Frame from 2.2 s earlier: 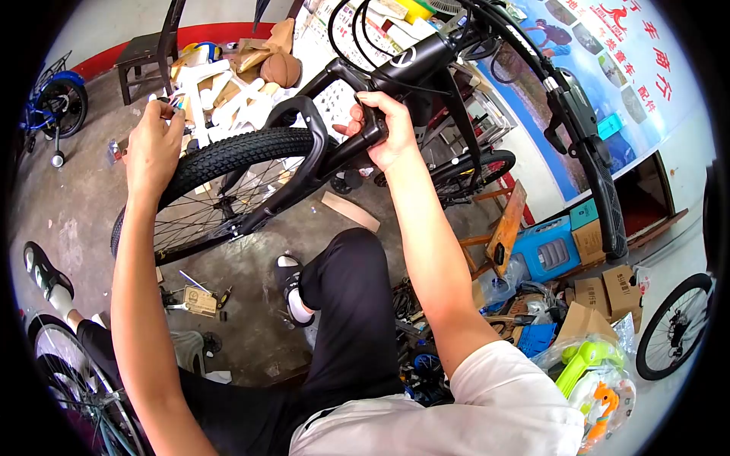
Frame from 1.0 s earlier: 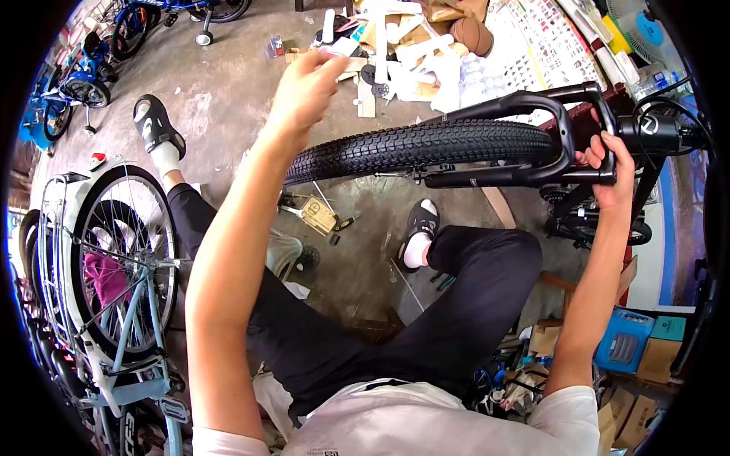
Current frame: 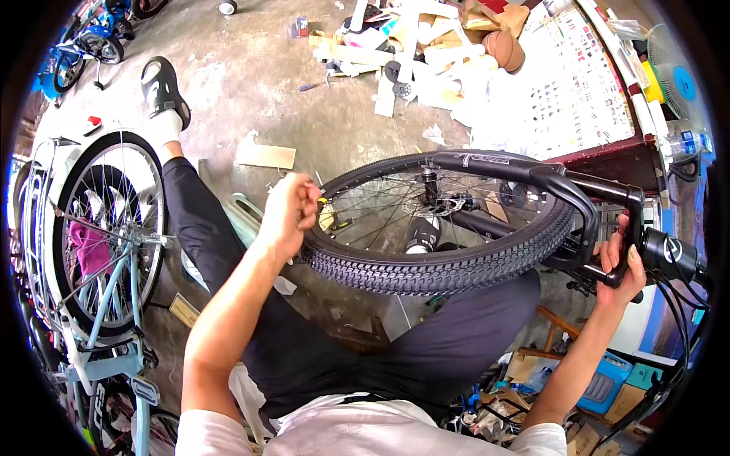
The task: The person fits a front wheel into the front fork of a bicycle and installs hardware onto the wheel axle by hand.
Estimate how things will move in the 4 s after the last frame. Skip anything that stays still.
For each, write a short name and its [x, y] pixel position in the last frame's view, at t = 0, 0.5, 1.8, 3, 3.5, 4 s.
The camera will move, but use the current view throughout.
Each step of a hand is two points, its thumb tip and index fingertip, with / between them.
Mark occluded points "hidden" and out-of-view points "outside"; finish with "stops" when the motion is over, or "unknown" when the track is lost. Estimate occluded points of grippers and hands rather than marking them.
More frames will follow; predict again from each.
black bicycle with suspension fork: [622, 234] [622, 238] [630, 202] stops
front wheel with knobby black tire: [436, 219] [440, 217] [456, 216] [437, 213] [438, 220] [436, 222]
left hand: [303, 174]/[307, 186] [289, 169]/[297, 180] [299, 215]/[302, 215] [429, 145]/[432, 137] [422, 152]/[428, 147] [424, 152]/[426, 149]
right hand: [632, 248]/[621, 214] [630, 250]/[622, 220] [650, 226]/[647, 212] [639, 222]/[624, 193] stops

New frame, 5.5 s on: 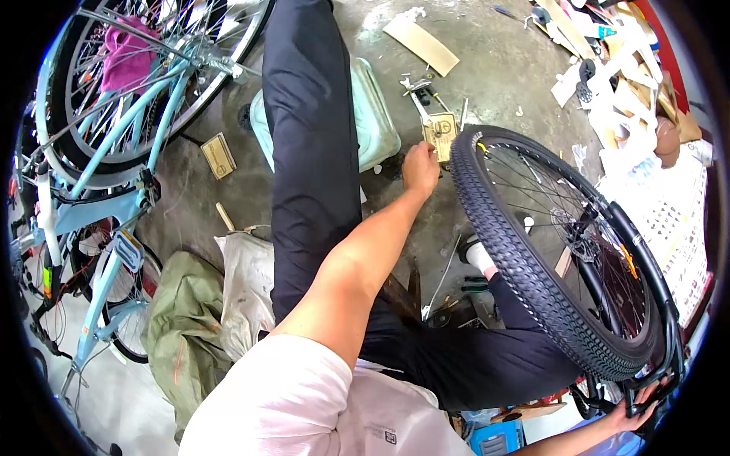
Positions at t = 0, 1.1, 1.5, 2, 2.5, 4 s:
front wheel with knobby black tire: [565, 245] [579, 249] [579, 261] [577, 259] [575, 261] [573, 265]
silver axle nut: hidden [570, 113] [603, 197] [602, 194] [601, 190] [597, 190]
left hand: [431, 152]/[430, 149] [571, 118]/[572, 109] [602, 196]/[606, 192] [602, 190]/[602, 186] [604, 190]/[597, 180] [607, 194]/[593, 182]

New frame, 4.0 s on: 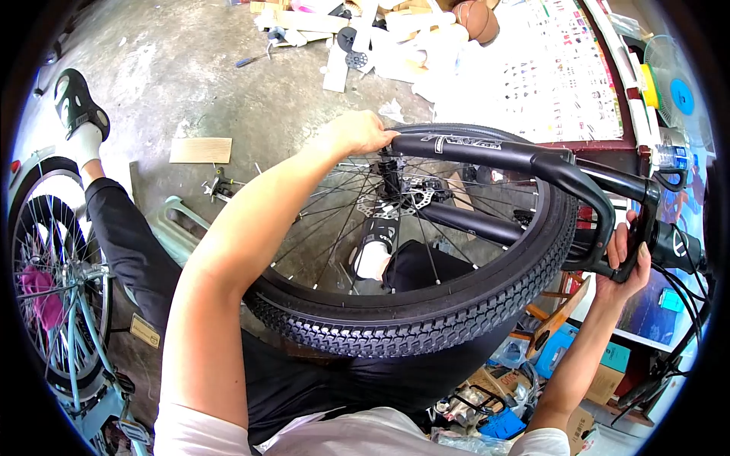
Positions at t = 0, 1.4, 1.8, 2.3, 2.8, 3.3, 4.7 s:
left hand: [398, 137]/[382, 138] [381, 142]/[397, 124] [375, 151]/[354, 136] [367, 143]/[346, 136] [338, 141]/[316, 137] [345, 134]/[319, 126] [413, 403]/[390, 368]

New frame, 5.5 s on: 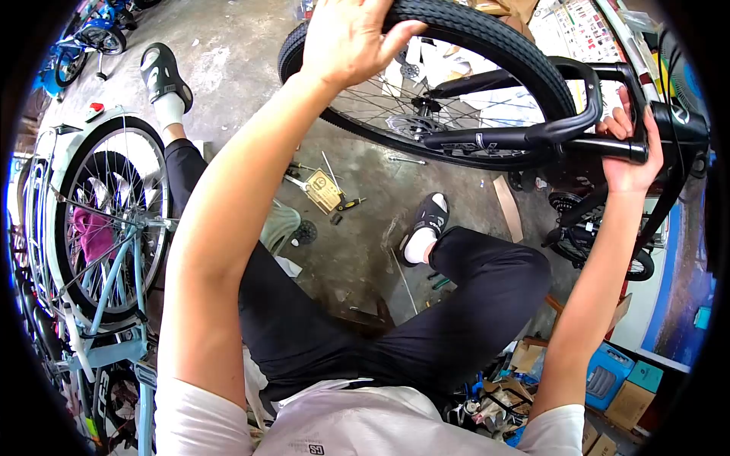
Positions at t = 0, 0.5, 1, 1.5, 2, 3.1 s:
black bicycle with suspension fork: [630, 112] [620, 80] [620, 78] [612, 75] [614, 67] [611, 64]
front wheel with knobby black tire: [428, 82] [474, 70] [457, 72] [460, 77] [443, 69] [437, 65]
left hand: [417, 25]/outside [349, 1]/outside [366, 75]/[339, 43] [392, 133]/[379, 125] [396, 119]/[408, 125] [400, 117]/[404, 128]
right hand: [646, 115]/[618, 89] [632, 75]/[611, 66] [630, 67]/[608, 59] [629, 62]/[618, 68] [627, 60]/[601, 47] [625, 56]/[601, 46]

